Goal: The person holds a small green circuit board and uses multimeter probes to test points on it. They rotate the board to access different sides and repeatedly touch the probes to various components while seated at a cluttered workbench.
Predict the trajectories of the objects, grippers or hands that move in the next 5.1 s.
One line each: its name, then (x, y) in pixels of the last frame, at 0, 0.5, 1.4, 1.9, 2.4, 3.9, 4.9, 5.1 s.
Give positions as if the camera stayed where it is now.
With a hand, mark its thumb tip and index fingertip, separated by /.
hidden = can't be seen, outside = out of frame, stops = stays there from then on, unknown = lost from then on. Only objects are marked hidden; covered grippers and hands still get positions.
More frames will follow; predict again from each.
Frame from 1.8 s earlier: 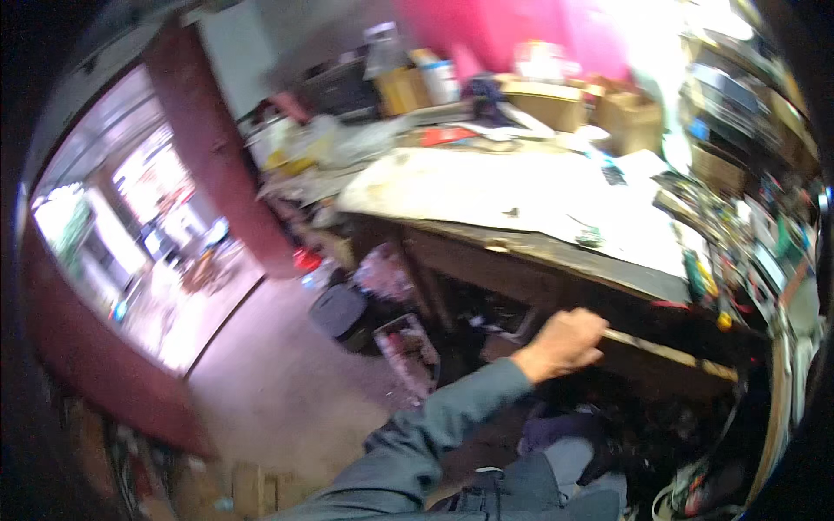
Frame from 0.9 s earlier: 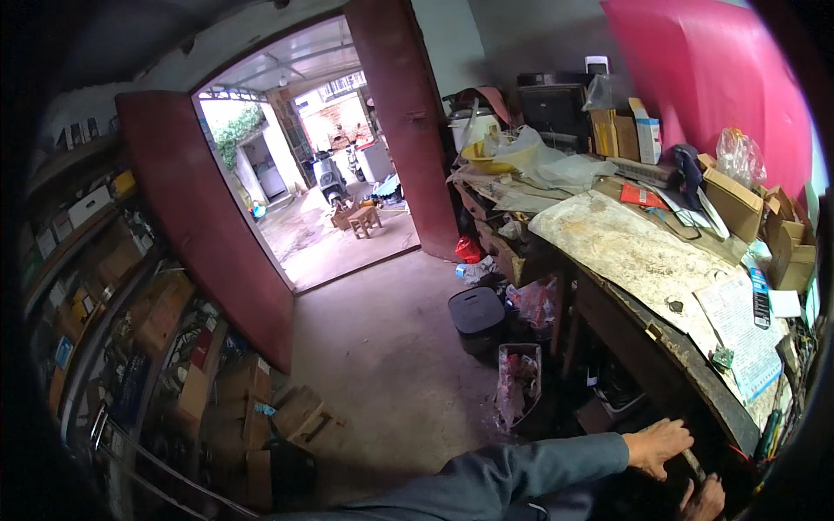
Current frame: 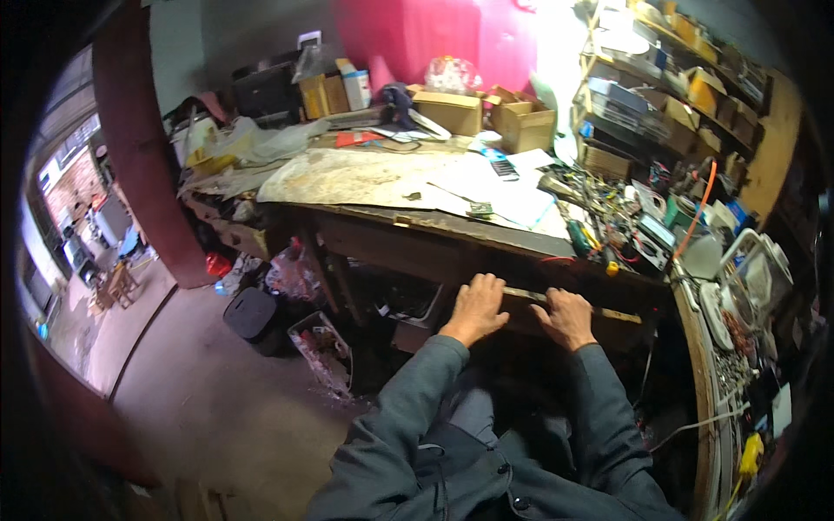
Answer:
small green circuit board: (480, 210) (480, 210) (486, 224) (495, 263) (497, 263) (508, 273) stops
wooden drawer: (545, 306) (551, 319) (558, 323) (556, 339) (548, 336) stops
left hand: (505, 315)/(499, 287) (506, 322)/(499, 300) (471, 221)/(491, 222) (482, 259)/(504, 261) (491, 266)/(505, 257) (502, 284)/(510, 268) (507, 286)/(507, 262) (510, 292)/(507, 267)
right hand: (535, 307)/(554, 305) (533, 323)/(551, 320) (533, 323)/(551, 318) (522, 346)/(543, 340) (533, 265)/(535, 262) (523, 266)/(522, 264) (523, 269)/(520, 267) (519, 272)/(517, 268)

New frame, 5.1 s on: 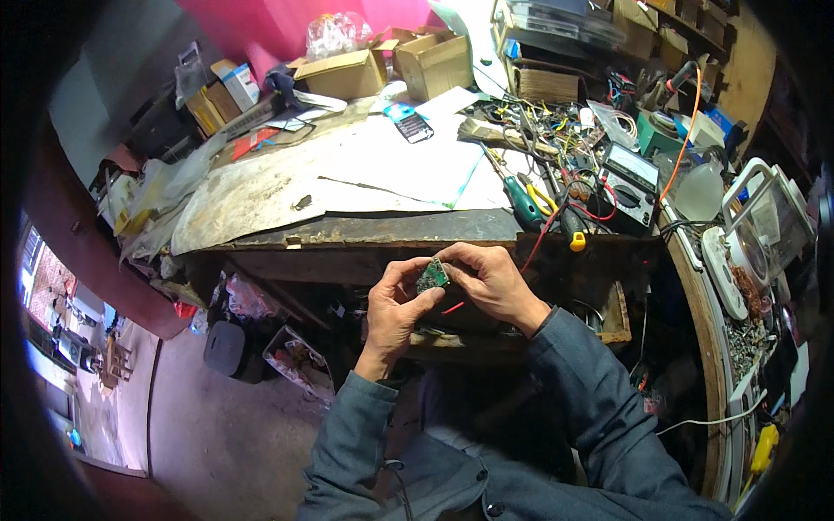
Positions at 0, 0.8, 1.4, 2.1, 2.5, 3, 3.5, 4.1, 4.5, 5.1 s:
left hand: (440, 295)/(430, 261) (429, 290)/(414, 254) (429, 288)/(416, 254) (429, 286)/(416, 252) (427, 286)/(416, 252) (428, 286)/(417, 253) (429, 287)/(417, 254) (415, 272)/(420, 261) (430, 284)/(416, 258) (430, 286)/(412, 253)
right hand: (445, 268)/(443, 261) (446, 269)/(438, 265) (450, 269)/(444, 265) (448, 268)/(443, 263) (453, 271)/(444, 265) (450, 267)/(444, 264) (450, 265)/(446, 263) (450, 267)/(451, 276) (453, 267)/(453, 274) (447, 274)/(439, 255)

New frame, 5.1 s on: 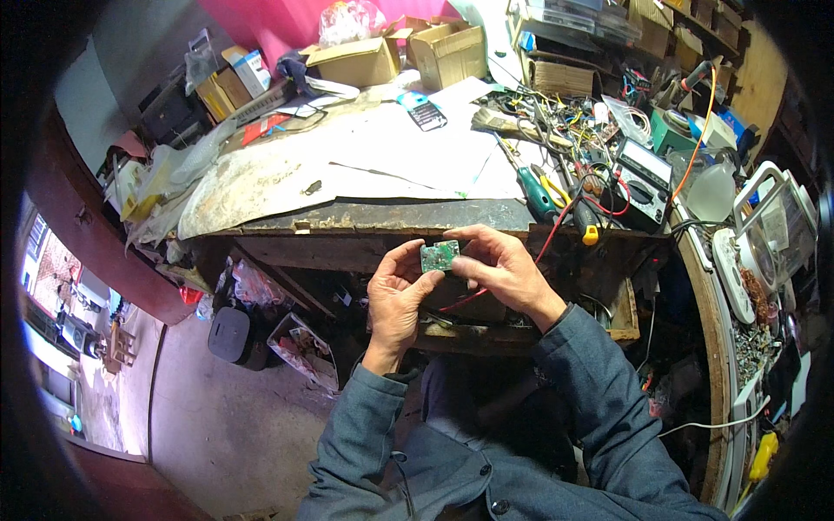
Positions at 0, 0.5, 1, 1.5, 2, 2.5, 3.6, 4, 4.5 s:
left hand: (439, 275)/(421, 241) (440, 278)/(423, 244) (446, 283)/(437, 263) (450, 280)/(431, 248) (448, 279)/(434, 252) (440, 275)/(424, 246) (439, 275)/(422, 241) (440, 268)/(419, 240) (446, 280)/(429, 241)
right hand: (456, 264)/(449, 245) (451, 282)/(450, 256) (451, 285)/(443, 257) (454, 278)/(440, 252) (454, 282)/(440, 249) (455, 268)/(450, 246) (456, 272)/(452, 250) stops

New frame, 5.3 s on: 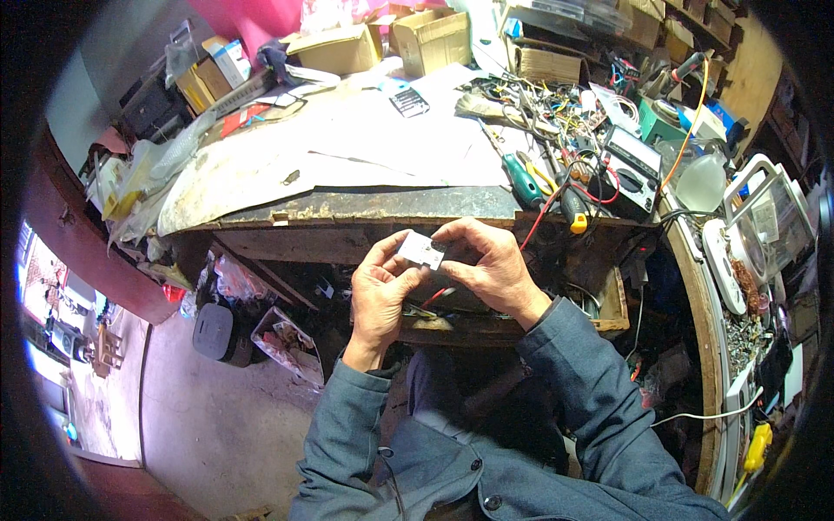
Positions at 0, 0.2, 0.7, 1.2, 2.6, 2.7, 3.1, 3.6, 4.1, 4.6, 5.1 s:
left hand: (426, 267)/(409, 232) (425, 267)/(409, 232) (423, 259)/(408, 243) (423, 255)/(406, 242) (423, 268)/(418, 255) (423, 269)/(418, 256) (426, 270)/(421, 260) (425, 269)/(418, 259) (432, 272)/(429, 260) (436, 272)/(414, 237) (428, 270)/(406, 236)

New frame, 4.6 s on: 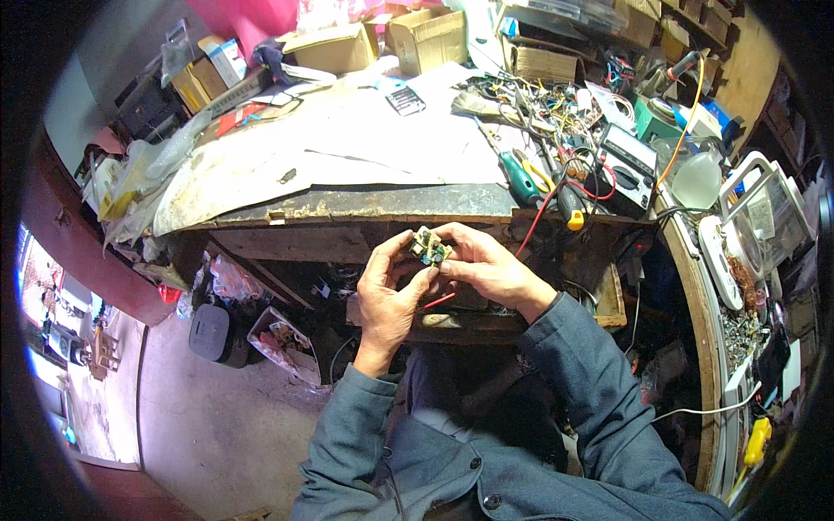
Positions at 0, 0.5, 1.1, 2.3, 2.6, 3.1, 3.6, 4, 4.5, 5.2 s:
small green circuit board: (430, 246) (422, 244) (421, 244) (421, 244) (420, 248) (424, 256) (422, 259) (426, 265) (425, 263) (421, 258)
left hand: (433, 270)/(411, 234) (425, 268)/(403, 234) (425, 268)/(404, 232) (424, 263)/(400, 237) (426, 265)/(403, 242) (439, 274)/(413, 257) (433, 273)/(408, 259) (433, 281)/(417, 254) (433, 280)/(415, 254) (428, 273)/(401, 251)
right hand: (439, 265)/(423, 241) (439, 257)/(435, 245) (444, 254)/(446, 245) (446, 243)/(440, 243) (445, 244)/(441, 248) (448, 244)/(443, 251) (444, 247)/(439, 259) (436, 260)/(438, 267) (438, 254)/(435, 265) (444, 246)/(439, 258)

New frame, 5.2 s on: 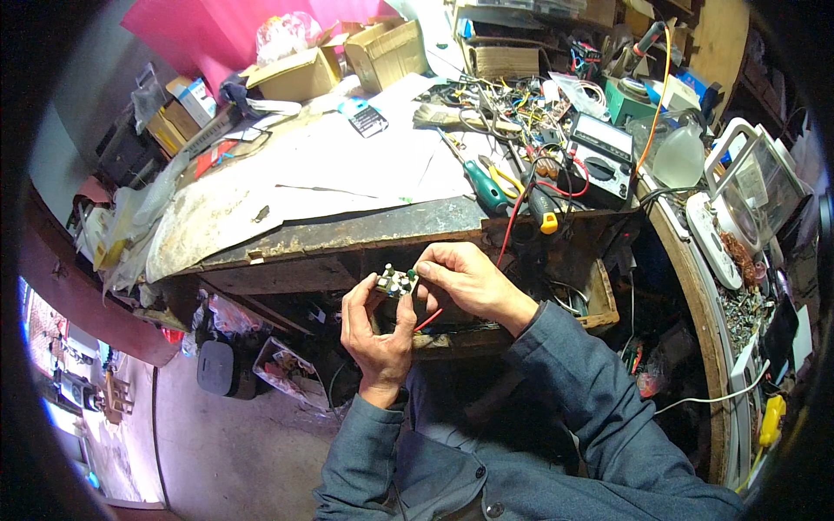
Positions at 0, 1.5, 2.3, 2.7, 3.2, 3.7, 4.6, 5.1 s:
left hand: (405, 296)/(376, 277) (408, 299)/(390, 271) (397, 295)/(371, 268) (401, 296)/(374, 260) (396, 296)/(368, 261) (398, 291)/(370, 249) (400, 291)/(379, 251) (400, 291)/(380, 253)
right hand: (418, 266)/(415, 278) (422, 273)/(434, 276) (413, 284)/(413, 277) (415, 286)/(415, 277) (406, 296)/(398, 283) (412, 286)/(406, 265) (415, 285)/(413, 268) (416, 283)/(412, 269)

